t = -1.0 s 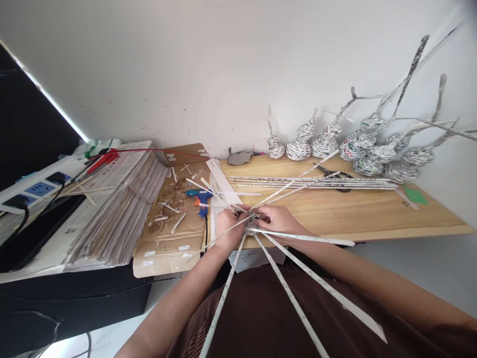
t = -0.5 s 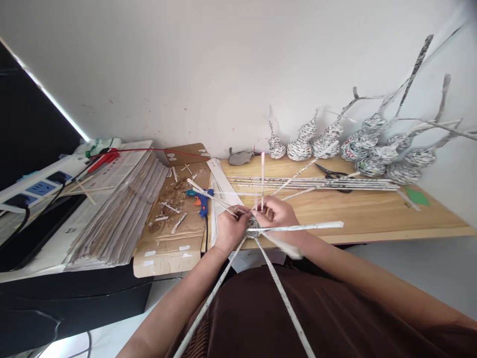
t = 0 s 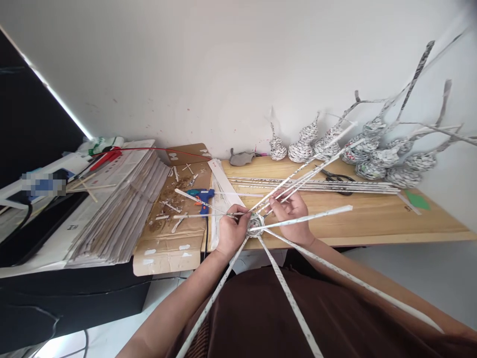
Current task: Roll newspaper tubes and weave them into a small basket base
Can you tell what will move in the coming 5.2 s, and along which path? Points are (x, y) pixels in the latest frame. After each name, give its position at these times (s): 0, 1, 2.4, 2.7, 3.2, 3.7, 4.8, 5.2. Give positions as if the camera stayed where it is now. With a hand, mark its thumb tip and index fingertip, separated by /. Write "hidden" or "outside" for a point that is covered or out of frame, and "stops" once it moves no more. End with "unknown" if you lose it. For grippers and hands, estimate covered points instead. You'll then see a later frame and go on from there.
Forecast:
left hand: (250, 213)/(249, 214) (250, 213)/(251, 212) (253, 217)/(255, 213) (251, 215)/(254, 213) (251, 216)/(255, 215) (253, 219)/(258, 218) (242, 217)/(246, 212) (244, 215)/(248, 215)
right hand: (270, 198)/(275, 196) (279, 227)/(267, 215) (275, 219)/(266, 219) (269, 220)/(259, 219) (266, 220)/(261, 224) (266, 222)/(259, 222) (267, 214)/(263, 215) (262, 214)/(258, 217)

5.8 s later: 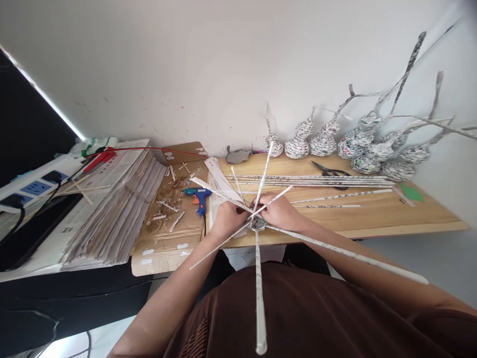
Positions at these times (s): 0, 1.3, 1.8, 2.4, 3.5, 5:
partly woven newspaper basket with long spokes: (257, 220) (251, 219) (251, 221) (248, 228) (244, 225) (243, 223)
left hand: (248, 212)/(250, 214) (248, 210)/(248, 211) (248, 212)/(249, 210) (242, 217)/(243, 218) (243, 213)/(241, 213) (240, 213)/(239, 212)
right hand: (259, 208)/(252, 210) (254, 208)/(251, 211) (259, 212)/(257, 215) (247, 233)/(250, 233) (252, 213)/(250, 208) (250, 210)/(251, 210)

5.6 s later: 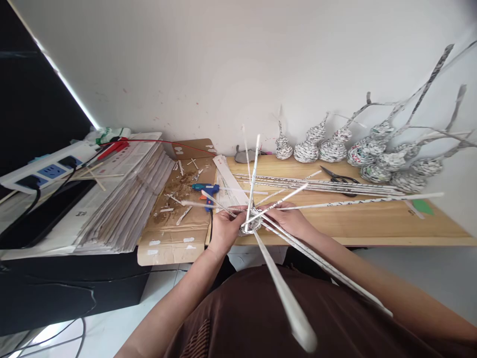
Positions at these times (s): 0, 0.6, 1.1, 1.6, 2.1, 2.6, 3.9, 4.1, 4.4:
left hand: (250, 212)/(249, 208) (252, 212)/(251, 212) (246, 217)/(246, 206) (250, 225)/(249, 214) (255, 220)/(251, 220) (246, 214)/(244, 215) (250, 215)/(249, 216) stops
right hand: (261, 207)/(259, 214) (260, 212)/(258, 214) (261, 211)/(260, 215) (258, 214)/(257, 216) (255, 216)/(254, 217) (259, 221)/(254, 218) (262, 219)/(255, 221) (262, 219)/(254, 221) (258, 218)/(254, 216)

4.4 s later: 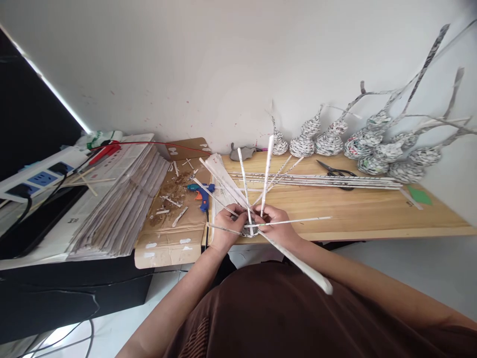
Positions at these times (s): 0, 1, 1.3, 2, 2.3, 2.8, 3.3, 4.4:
left hand: (246, 213)/(245, 216) (247, 213)/(246, 212) (243, 212)/(242, 210) (242, 212)/(242, 209) (243, 213)/(244, 211) (246, 216)/(247, 214) (246, 211)/(246, 209) (249, 208)/(242, 205)
right hand: (253, 217)/(249, 214) (260, 202)/(260, 192) (267, 202)/(268, 204) (257, 214)/(258, 210) (254, 210)/(253, 213) (251, 215)/(250, 212) (248, 211)/(251, 209) (251, 209)/(255, 207)

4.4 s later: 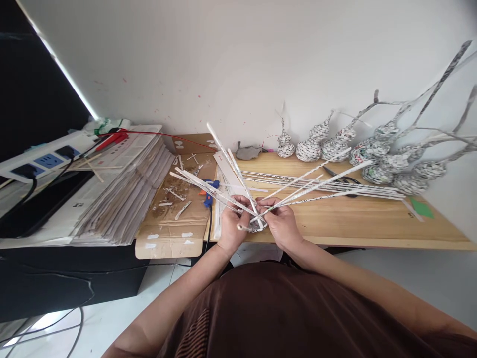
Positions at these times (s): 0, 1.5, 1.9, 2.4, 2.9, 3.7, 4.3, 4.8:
left hand: (254, 206)/(248, 203) (248, 205)/(250, 204) (248, 203)/(248, 195) (258, 209)/(238, 179) (227, 186)/(243, 157) (250, 215)/(249, 211) (251, 216)/(252, 212) (247, 209)/(248, 208)
right hand: (257, 208)/(261, 206) (255, 209)/(254, 204) (254, 209)/(251, 208) (254, 206)/(255, 207) (256, 208)/(256, 207) (251, 216)/(251, 213) (253, 216)/(248, 216) (259, 213)/(256, 209)

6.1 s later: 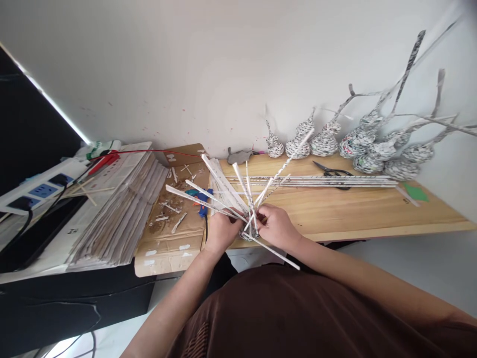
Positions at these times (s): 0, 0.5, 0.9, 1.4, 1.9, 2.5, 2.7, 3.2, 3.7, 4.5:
right hand: (252, 219)/(251, 220) (244, 228)/(249, 233) (250, 217)/(243, 209) (252, 214)/(251, 211) (247, 218)/(248, 215) (264, 197)/(267, 199) (259, 201)/(264, 197) (258, 211)/(261, 204) (266, 211)/(267, 206) (265, 212)/(269, 216)

